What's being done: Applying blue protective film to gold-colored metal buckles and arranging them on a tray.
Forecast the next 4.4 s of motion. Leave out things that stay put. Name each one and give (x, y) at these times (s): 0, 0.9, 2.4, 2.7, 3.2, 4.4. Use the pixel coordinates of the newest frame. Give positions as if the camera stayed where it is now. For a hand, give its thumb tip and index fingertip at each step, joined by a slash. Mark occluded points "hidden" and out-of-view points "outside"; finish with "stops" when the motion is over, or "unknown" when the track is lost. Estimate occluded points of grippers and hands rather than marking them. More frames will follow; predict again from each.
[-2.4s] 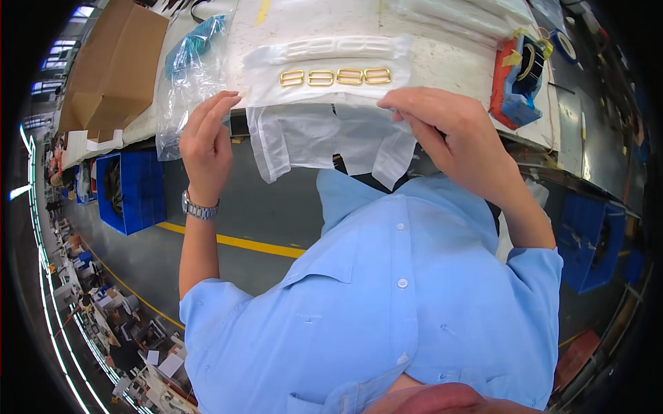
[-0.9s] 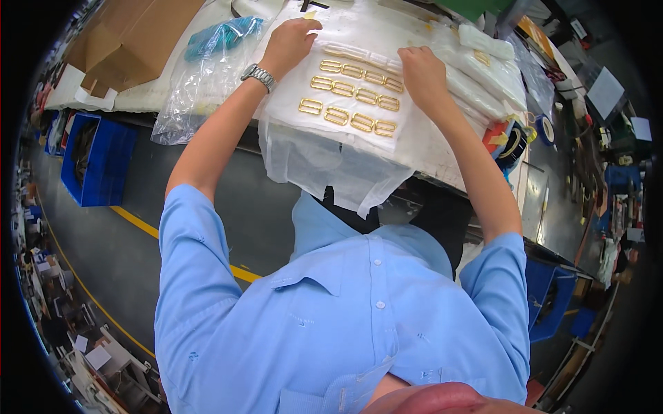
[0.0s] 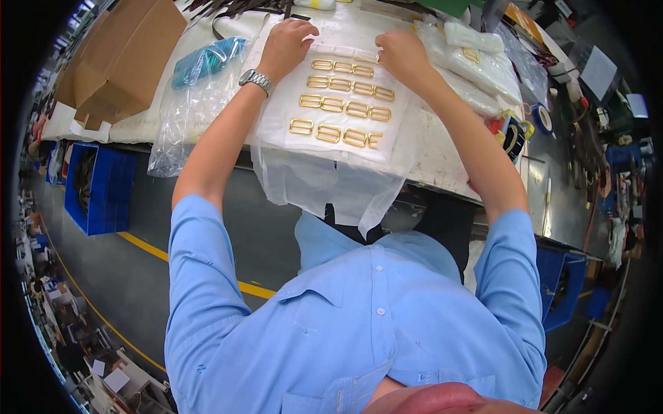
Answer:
white wrapping sheet: (334, 124) (336, 122) (363, 117) stops
left hand: (311, 38)/(314, 33) (318, 39)/(319, 39) (350, 82)/(357, 78) (381, 147)/(386, 142) (393, 162)/(397, 155) (517, 130)/(511, 123)
right hand: (389, 50)/(388, 51) (389, 59)/(391, 56) (423, 154)/(418, 144) (425, 165)/(421, 149) (508, 222)/(506, 210) (488, 206)/(480, 207)

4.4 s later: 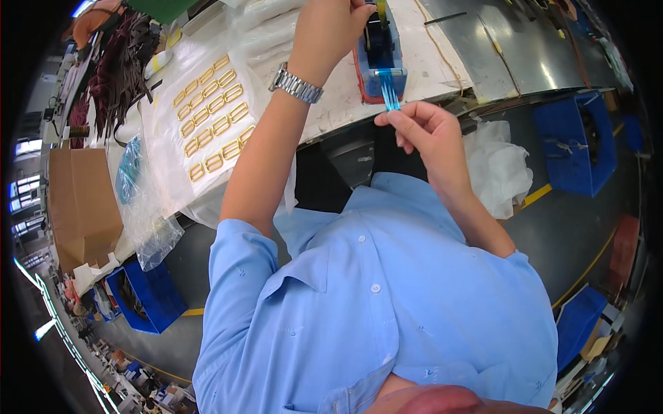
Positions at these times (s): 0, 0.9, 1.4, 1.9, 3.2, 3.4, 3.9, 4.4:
gold metal buckle: (247, 136) (247, 136) (230, 121) (365, 135) (379, 138) (378, 138) (373, 134) (380, 135)
blue protective film strip: (390, 95) (390, 113) (383, 114) (380, 118) (378, 111) stops
left hand: (371, 7)/(356, 8) (228, 141)/(223, 138) (235, 136)/(231, 133) (352, 129)/(357, 130) (377, 132)/(380, 133) (375, 132)/(378, 133) (368, 128)/(373, 132) (370, 129)/(382, 126)
right hand: (390, 115)/(384, 121) (391, 143)/(381, 147) (386, 144)/(377, 150) (386, 148)/(377, 150) (383, 156)/(370, 149) (381, 156)/(370, 149) (391, 141)/(370, 145) (399, 143)/(381, 146)

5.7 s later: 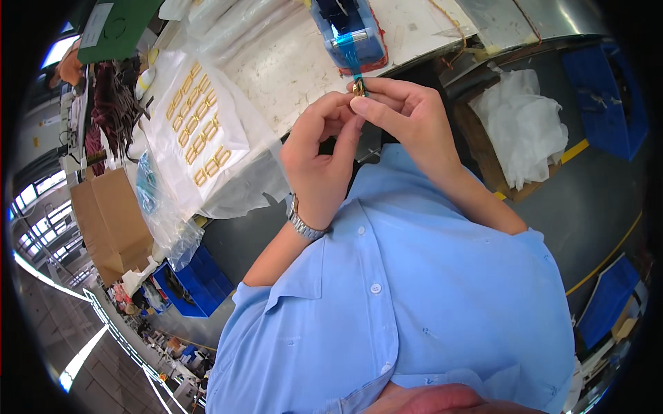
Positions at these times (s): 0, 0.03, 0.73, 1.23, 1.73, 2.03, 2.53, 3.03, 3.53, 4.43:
gold metal buckle: (358, 89) (358, 88) (347, 66) (345, 75) (345, 77) (342, 71) (342, 68) (340, 64) (356, 101) (299, 88)
blue protective film strip: (354, 68) (354, 69) (345, 56) (341, 58) (345, 77) (341, 71) (341, 68) (338, 63) (356, 101) (299, 88)
left hand: (356, 113)/(356, 102) (357, 112)/(356, 99) (351, 69)/(356, 73) (345, 69)/(348, 84) (339, 60)/(339, 84) (331, 55)/(333, 74) (348, 95)/(346, 67) (338, 87)/(333, 60) (352, 120)/(343, 95) (295, 99)/(287, 81)
right hand: (360, 102)/(351, 87) (360, 102)/(350, 87) (359, 82)/(346, 65) (351, 86)/(339, 83) (349, 96)/(344, 61) (344, 89)/(342, 67) (343, 83)/(343, 69) (340, 79)/(337, 64) (367, 102)/(354, 90) (403, 18)/(390, 11)

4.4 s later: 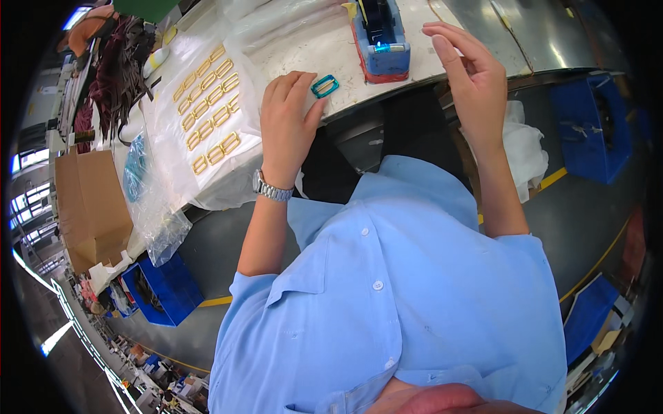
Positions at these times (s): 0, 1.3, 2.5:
gold metal buckle: (231, 142) hidden (269, 128)
blue protective film strip: hidden (388, 101) (394, 115)
left hand: (318, 96)/(316, 77) outside (248, 130)/(254, 126)
right hand: (439, 40)/(426, 33) (394, 150)/(393, 155) (400, 157)/(396, 161)

